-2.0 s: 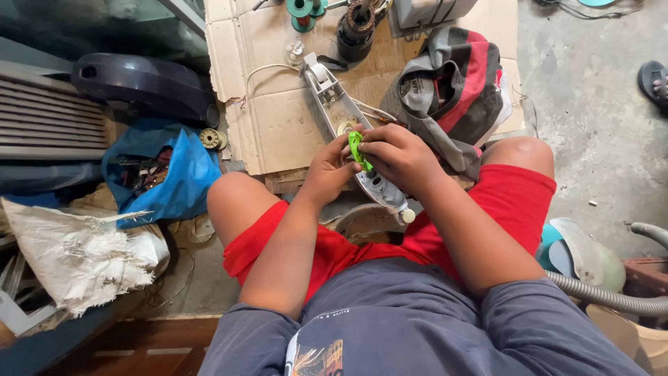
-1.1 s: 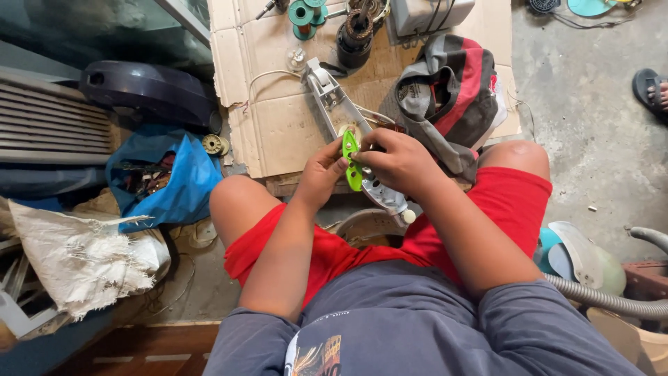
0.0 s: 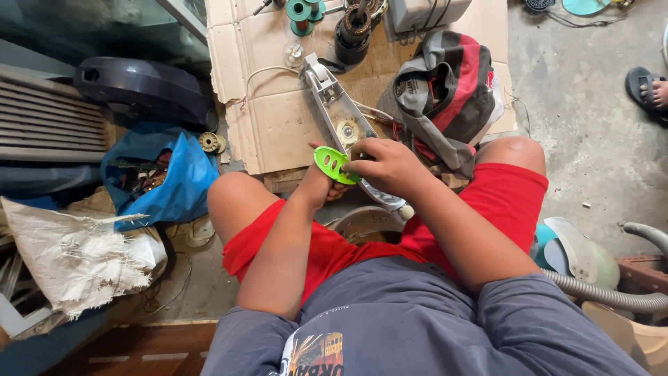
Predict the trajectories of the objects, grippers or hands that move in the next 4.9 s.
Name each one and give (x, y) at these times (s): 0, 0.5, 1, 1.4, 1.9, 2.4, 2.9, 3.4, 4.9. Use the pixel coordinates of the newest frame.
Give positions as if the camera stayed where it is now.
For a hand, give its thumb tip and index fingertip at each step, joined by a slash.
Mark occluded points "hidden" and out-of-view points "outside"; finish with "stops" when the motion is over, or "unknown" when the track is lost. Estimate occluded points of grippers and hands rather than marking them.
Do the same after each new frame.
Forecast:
small dark gray rag: (345, 170) (345, 173) (362, 172) (358, 169) (352, 166) hidden hidden hidden hidden
left hand: (335, 140)/(350, 173) (331, 146)/(344, 155) (311, 143)/(331, 113) (327, 135)/(342, 121) (344, 140)/(350, 152) (335, 136)/(349, 139) (320, 157)/(327, 124) (307, 138)/(323, 116) (316, 132)/(333, 120)
right hand: (354, 161)/(350, 168) (346, 204)/(338, 167) (339, 183)/(346, 162) (356, 168)/(348, 166) (354, 164)/(348, 175) (348, 170)/(346, 173) (344, 169)/(341, 171) (347, 156)/(341, 165) (340, 162)/(336, 174)

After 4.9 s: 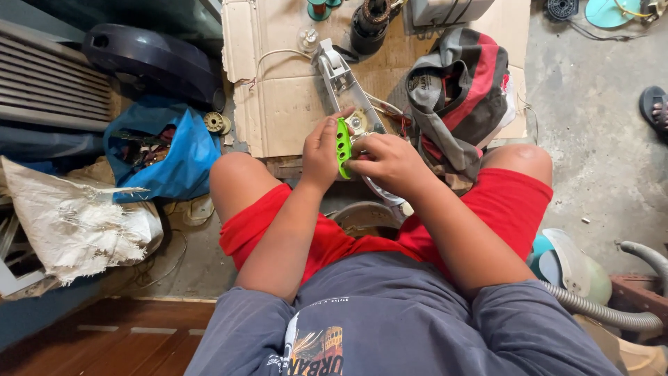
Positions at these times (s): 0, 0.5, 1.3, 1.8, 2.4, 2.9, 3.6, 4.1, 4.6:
green oval plastic panel with holes: (343, 147) (346, 161) (336, 151) (334, 143) (338, 148) (338, 147) (338, 149) (331, 148) (345, 148)
left hand: (333, 121)/(350, 110) (351, 131)/(361, 143) (320, 155)/(333, 119) (305, 131)/(322, 104) (314, 141)/(331, 111) (313, 137)/(331, 110) (312, 138)/(330, 111) (301, 141)/(319, 110) (320, 129)/(342, 111)
right hand: (356, 153)/(351, 166) (354, 163)/(347, 174) (353, 164)/(351, 165) (369, 152)/(364, 149) (354, 160)/(350, 158) (362, 152)/(355, 152) (362, 150)/(354, 153) (354, 167)/(351, 165) (368, 146)/(362, 149)

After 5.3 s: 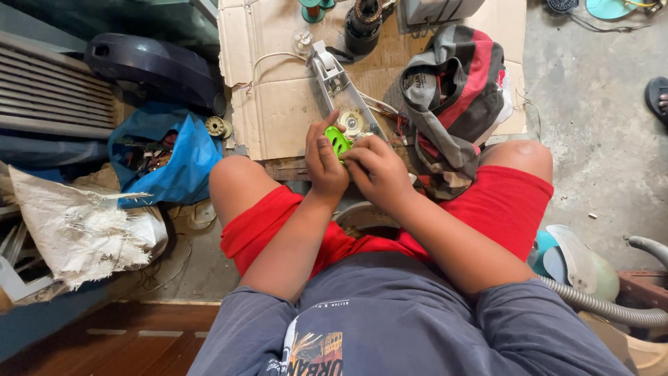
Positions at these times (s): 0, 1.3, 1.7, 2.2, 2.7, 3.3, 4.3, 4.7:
green oval plastic panel with holes: (337, 143) (336, 143) (339, 147) (334, 147) (336, 144) (358, 160) stops
small dark gray rag: hidden hidden hidden hidden hidden (363, 157) (376, 141) hidden
left hand: (317, 138)/(334, 110) (310, 128)/(328, 106) (314, 129)/(333, 109) (306, 134)/(328, 114) (310, 132)/(334, 112) (341, 133)/(368, 116) (343, 149)/(352, 114) (346, 143)/(359, 115)
right hand: (346, 159)/(341, 157) (354, 153)/(350, 151) (354, 151)/(352, 150) (348, 159)/(344, 158) (349, 161)/(342, 161) (356, 143)/(354, 142) (361, 145)/(367, 125) (364, 141)/(360, 140)

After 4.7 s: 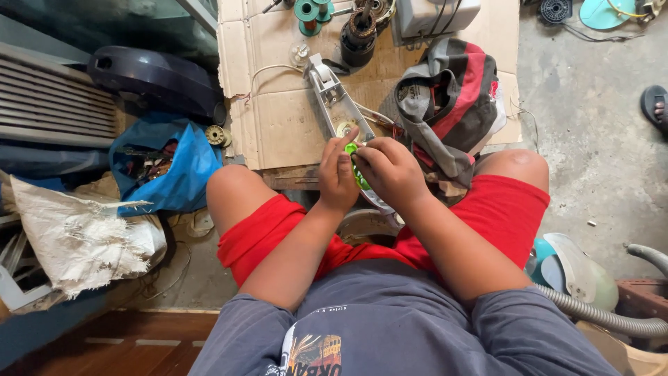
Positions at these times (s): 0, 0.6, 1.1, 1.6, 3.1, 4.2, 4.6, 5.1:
green oval plastic panel with holes: (356, 165) (337, 154) (325, 153) (324, 154) (339, 162) (339, 159) (351, 162) (347, 160)
small dark gray rag: hidden hidden hidden hidden hidden (362, 187) (379, 186) (362, 137)
left hand: (342, 153)/(355, 126) (323, 147)/(332, 118) (298, 147)/(312, 122) (296, 146)/(313, 126) (321, 169)/(336, 131) (328, 170)/(343, 131) (349, 168)/(353, 129) (331, 134)/(345, 138)
right hand: (359, 151)/(356, 150) (352, 166)/(342, 153) (359, 170)/(341, 160) (359, 168)/(340, 162) (362, 177)/(349, 178) (359, 176)/(344, 173) (369, 166)/(350, 149) (367, 144)/(361, 134)

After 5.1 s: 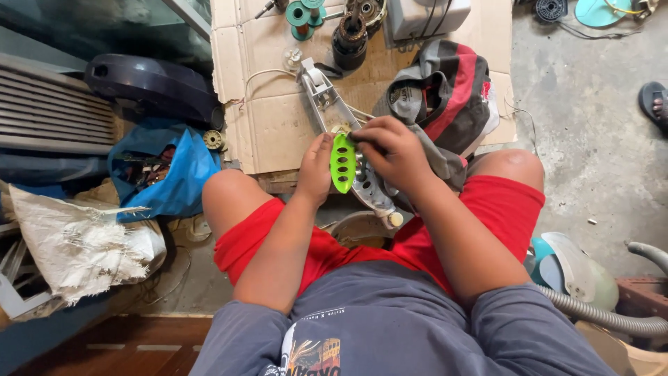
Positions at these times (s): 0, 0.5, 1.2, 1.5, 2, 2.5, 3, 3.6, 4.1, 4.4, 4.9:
green oval plastic panel with holes: (343, 162) (340, 160) (343, 159) (348, 158) (345, 149) (343, 146) (347, 150) (347, 149) (325, 138) (334, 153) (332, 155)
small dark gray rag: (357, 139) (351, 151) (371, 133) (366, 148) (360, 143) (353, 153) (365, 145) (360, 148) (361, 149) (350, 157) (346, 158)
left hand: (327, 136)/(341, 141) (324, 136)/(334, 138) (324, 136)/(332, 142) (330, 135)/(346, 131) (333, 147)/(337, 128) (330, 147)/(336, 128) (337, 149)/(341, 130) (336, 150)/(340, 129) (328, 134)/(320, 124) (328, 138)/(325, 130) (315, 138)/(333, 128)
right hand: (362, 147)/(356, 137) (358, 153)/(352, 150) (373, 139)/(369, 128) (358, 152)/(355, 145) (359, 148)/(355, 142) (356, 158)/(350, 155) (366, 148)/(358, 143) (365, 153)/(360, 151) (365, 157)/(364, 141) (348, 158)/(345, 154) (347, 158)/(344, 156)

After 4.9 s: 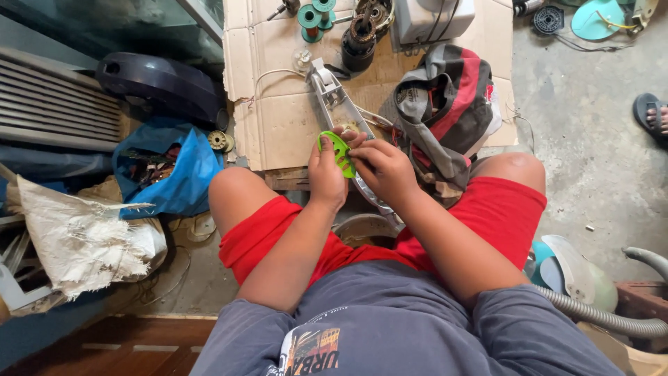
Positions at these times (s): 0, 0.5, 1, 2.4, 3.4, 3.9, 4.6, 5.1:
left hand: (321, 137)/(338, 128) (315, 136)/(333, 126) (299, 137)/(318, 121) (299, 148)/(325, 131) (317, 152)/(340, 135) (324, 156)/(350, 141) (325, 157)/(357, 143) (313, 142)/(338, 130)
right hand: (354, 157)/(350, 154) (353, 159)/(349, 158) (366, 159)/(360, 154) (351, 168)/(349, 170) (346, 166)/(343, 165) (346, 165)/(340, 166) (351, 170)/(351, 170) (363, 149)/(358, 154)

